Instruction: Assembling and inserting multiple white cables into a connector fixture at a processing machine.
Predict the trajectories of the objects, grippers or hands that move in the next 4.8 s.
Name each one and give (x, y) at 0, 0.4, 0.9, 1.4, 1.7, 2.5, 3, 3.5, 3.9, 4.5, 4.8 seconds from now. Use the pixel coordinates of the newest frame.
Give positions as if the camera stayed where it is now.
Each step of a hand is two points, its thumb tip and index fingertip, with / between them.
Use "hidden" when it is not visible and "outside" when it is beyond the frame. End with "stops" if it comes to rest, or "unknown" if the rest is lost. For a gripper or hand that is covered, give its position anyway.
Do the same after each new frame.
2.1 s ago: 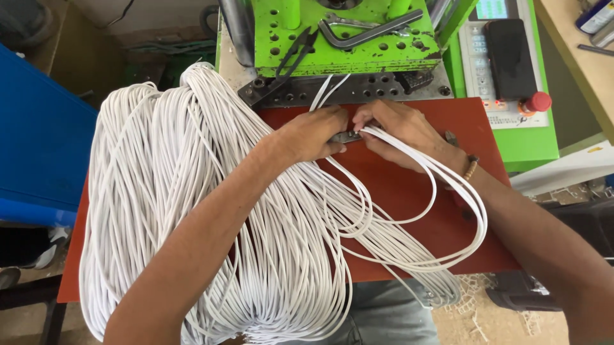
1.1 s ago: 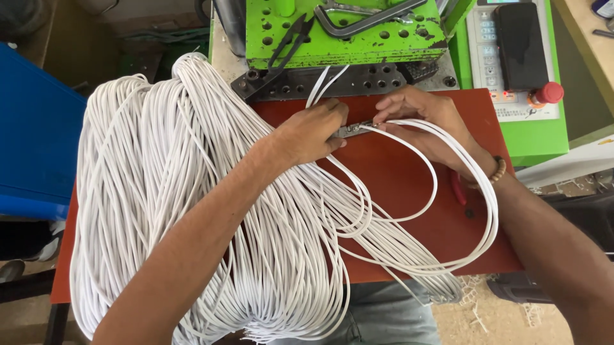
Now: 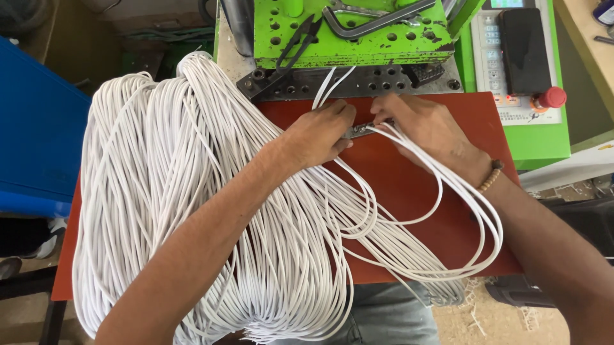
slotted metal fixture bar: (362, 129) (361, 131) (364, 130) (370, 127) (369, 128) (366, 128) (367, 127) stops
small bunch of white cables: (490, 240) (485, 244) (484, 245) (483, 239) stops
right hand: (382, 125)/(382, 105) (377, 122)/(379, 111) (399, 133)/(394, 118) (416, 113)/(409, 105) (414, 114)/(407, 105) (399, 120)/(399, 110) (397, 125)/(398, 112) (423, 132)/(425, 124) (431, 115)/(419, 97) (413, 115)/(410, 106) (415, 113)/(413, 106)

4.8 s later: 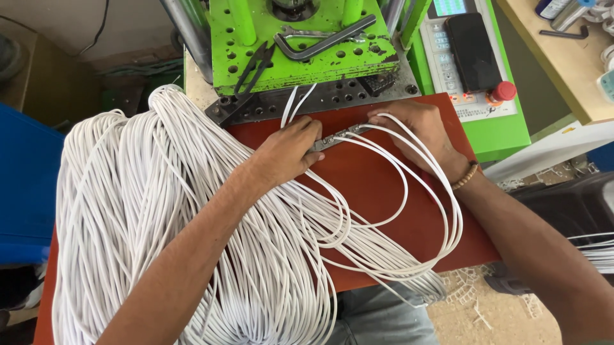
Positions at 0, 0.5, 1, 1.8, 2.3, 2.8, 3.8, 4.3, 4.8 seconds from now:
slotted metal fixture bar: hidden hidden hidden (293, 51) (285, 48) (286, 49) (297, 51) (304, 61) (310, 125)
small bunch of white cables: (344, 209) (344, 209) (344, 209) (344, 209) (344, 209) (344, 209) (352, 213) (354, 222) (329, 305)
left hand: (322, 158)/(313, 144) (324, 161)/(314, 147) (319, 136)/(308, 118) (319, 149)/(312, 134) (315, 151)/(309, 138) (316, 151)/(310, 139) (311, 123)/(311, 127) (305, 117)/(310, 136) (230, 255)/(249, 269)
right hand: (377, 122)/(374, 116) (379, 128)/(372, 117) (336, 76)/(336, 57) (316, 3)/(309, 9) (294, 9)/(282, 13) (296, 8)/(282, 6) (377, 61)/(375, 54) (335, 48)/(332, 39) (336, 107)/(336, 99)

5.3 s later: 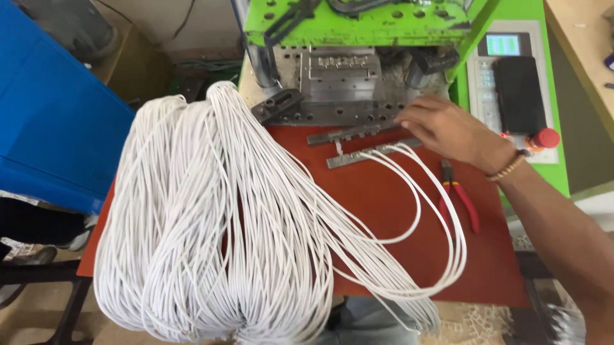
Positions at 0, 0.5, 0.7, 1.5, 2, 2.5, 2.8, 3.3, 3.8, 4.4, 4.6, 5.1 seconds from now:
slotted metal fixture bar: (374, 152) (380, 153) (378, 152) (350, 57) hidden hidden hidden hidden hidden hidden hidden hidden
small bunch of white cables: (457, 254) (454, 262) (446, 264) (402, 201) (396, 203) (395, 203) (401, 208) (401, 208) (404, 206) (406, 212) stops
right hand: (408, 127)/(399, 120) (412, 153)/(408, 142) (415, 154)/(409, 142) (383, 67)/(371, 51) (371, 66)/(368, 56) (379, 78)/(356, 61) (383, 77)/(355, 59) (379, 81)/(351, 59) (380, 80)/(340, 58) (366, 80)/(341, 58) (370, 73)/(344, 59) (364, 78)/(334, 59)

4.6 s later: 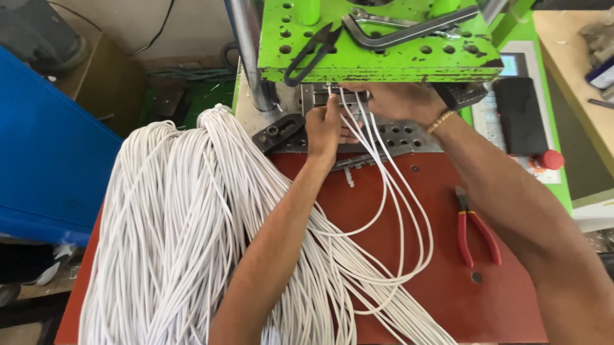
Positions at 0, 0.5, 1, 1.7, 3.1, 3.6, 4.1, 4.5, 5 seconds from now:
small bunch of white cables: (416, 240) (415, 244) (416, 243) (409, 232) (443, 256) stops
right hand: (375, 98)/(345, 82) (369, 103)/(335, 84) (392, 97)/(366, 84) (405, 119)/(373, 83) unknown

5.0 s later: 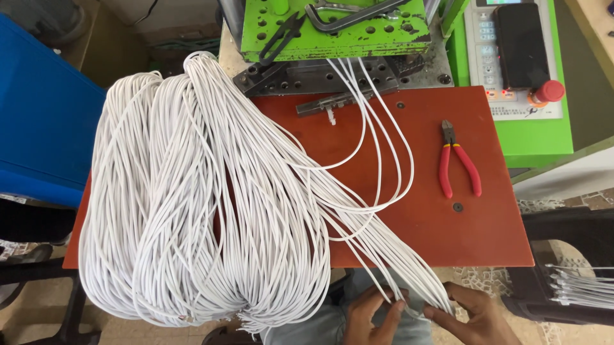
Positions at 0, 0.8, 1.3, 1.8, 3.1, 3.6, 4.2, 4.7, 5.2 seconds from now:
small bunch of white cables: (378, 273) (379, 281) (419, 295) (356, 307) (389, 289) (368, 327) outside (429, 333) (443, 319)
left hand: (399, 303)/(401, 295) (414, 331)/(420, 328) (440, 324)/(439, 316) (445, 341)/(439, 334) (417, 258)/(438, 265) unknown
right hand: (425, 311)/(429, 298) (443, 292)/(450, 277) unknown

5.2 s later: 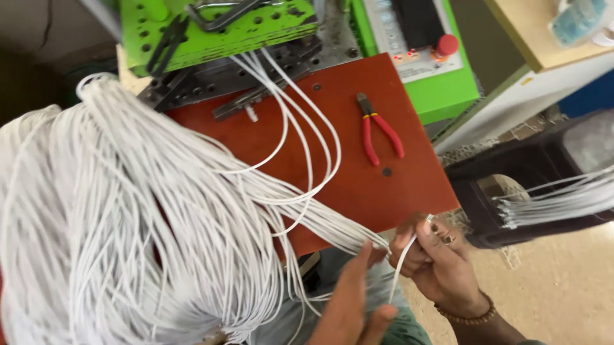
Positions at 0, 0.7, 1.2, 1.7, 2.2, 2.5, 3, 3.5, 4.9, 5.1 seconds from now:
slotted metal fixture bar: (262, 92) (262, 92) (262, 92) (269, 109) (273, 102) (285, 115) (273, 118) (266, 121) (272, 115) (272, 114)
small bunch of white cables: (393, 292) (357, 314) (392, 207) (399, 204) (403, 199) (403, 197) (386, 204) (378, 201) stops
left hand: (388, 303)/(368, 248) (365, 227)/(370, 245) (317, 117)/(318, 108) (305, 126)/(292, 124) (243, 135)/(251, 100) (260, 134)/(268, 119) (268, 135)/(274, 120) (267, 135)/(271, 119) (267, 134)/(270, 115) (268, 133)/(269, 115)
right hand: (431, 224)/(407, 243) (371, 215)/(335, 191) (337, 79)/(327, 79) (334, 99)/(329, 94) (337, 98)/(332, 86) (336, 95)/(327, 90) (295, 99)/(293, 96) (285, 108)/(283, 104) (296, 104)/(294, 96) (296, 104)/(293, 96)

